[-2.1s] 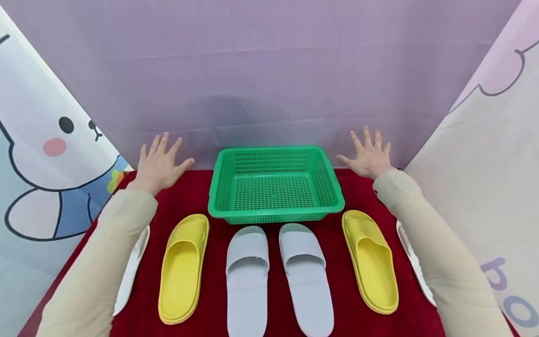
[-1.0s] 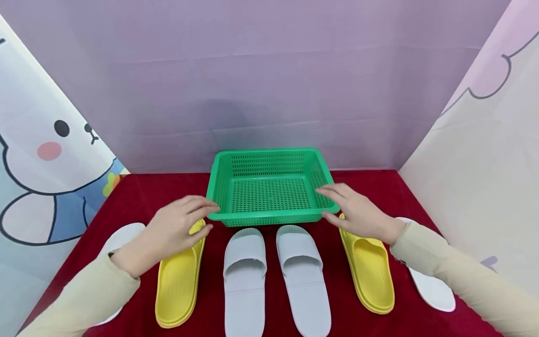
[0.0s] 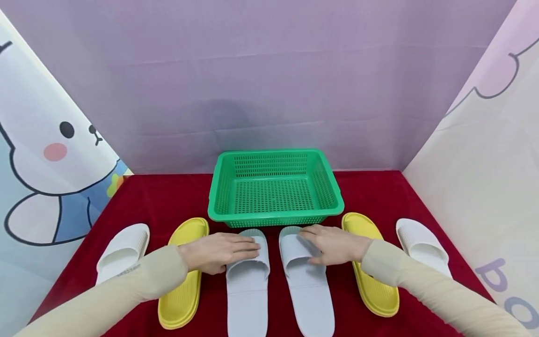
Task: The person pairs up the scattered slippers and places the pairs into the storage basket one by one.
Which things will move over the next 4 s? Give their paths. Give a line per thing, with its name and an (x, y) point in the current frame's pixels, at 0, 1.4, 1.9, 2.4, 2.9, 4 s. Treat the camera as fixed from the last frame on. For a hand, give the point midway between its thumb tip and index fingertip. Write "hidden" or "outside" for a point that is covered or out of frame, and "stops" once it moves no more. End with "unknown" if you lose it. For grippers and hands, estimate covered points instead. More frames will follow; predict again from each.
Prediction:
light gray slipper: (248, 279) (254, 279) (255, 285) (249, 285) (246, 267) (226, 197)
light gray slipper: (307, 277) (308, 278) (316, 278) (323, 279) (334, 275) (316, 225)
left hand: (242, 260) (247, 267) (244, 272) (233, 272) (226, 258) (203, 200)
right hand: (301, 248) (297, 249) (307, 249) (318, 250) (333, 244) (330, 196)

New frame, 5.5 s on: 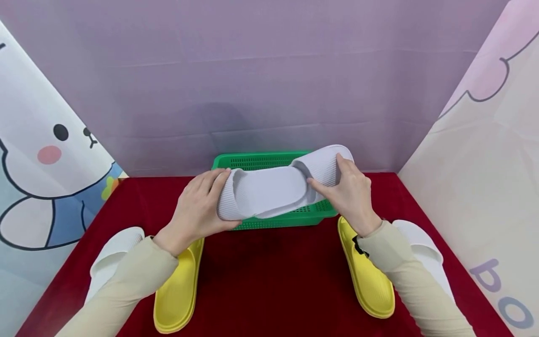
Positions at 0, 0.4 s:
light gray slipper: (251, 191) (263, 187)
left hand: (233, 196) (246, 190)

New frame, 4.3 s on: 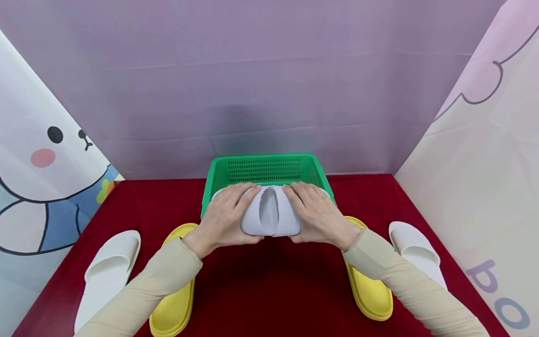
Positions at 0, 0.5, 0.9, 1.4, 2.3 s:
light gray slipper: (257, 213) (259, 212) (264, 198) (269, 194) (271, 185)
light gray slipper: (286, 213) (287, 213) (294, 205) (301, 203) (303, 194)
left hand: (260, 213) (265, 213) (255, 205) (207, 191) (207, 194)
right hand: (285, 212) (288, 212) (296, 205) (304, 202) (304, 194)

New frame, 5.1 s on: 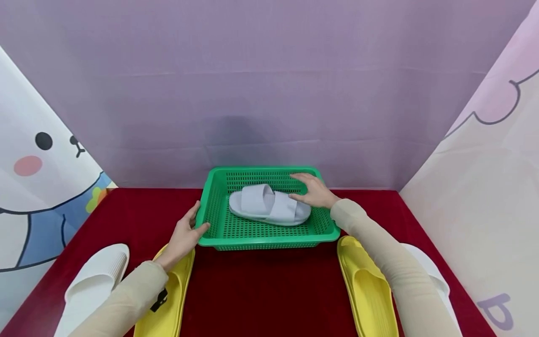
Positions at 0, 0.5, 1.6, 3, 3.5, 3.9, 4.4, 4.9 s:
left hand: (201, 211) (201, 212) (198, 205) (164, 260) (171, 263) (174, 269) (172, 269) (170, 272)
right hand: (287, 186) (288, 186) (315, 194) (360, 259) (362, 266) stops

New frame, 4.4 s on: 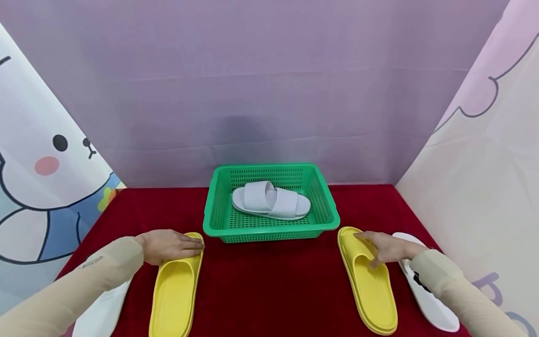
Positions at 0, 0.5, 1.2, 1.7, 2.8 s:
yellow slipper: (177, 284) (177, 284) (184, 286) (196, 267) (217, 219)
yellow slipper: (368, 278) (368, 278) (372, 273) (367, 245) (363, 199)
left hand: (183, 261) (182, 263) (172, 265) (171, 252) (188, 218)
right hand: (360, 252) (360, 253) (367, 246) (374, 223) (387, 189)

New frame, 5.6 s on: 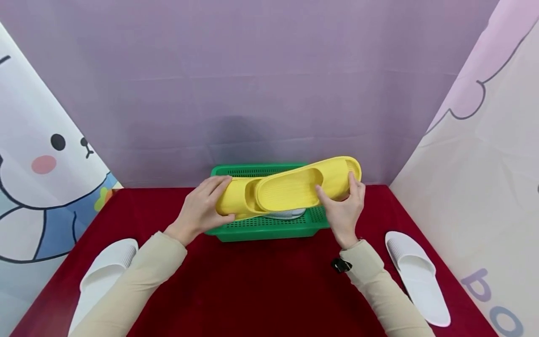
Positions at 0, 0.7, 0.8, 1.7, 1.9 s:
left hand: (231, 197) (235, 196) (234, 196) (238, 207) (237, 205)
right hand: (333, 178) (321, 180) stops

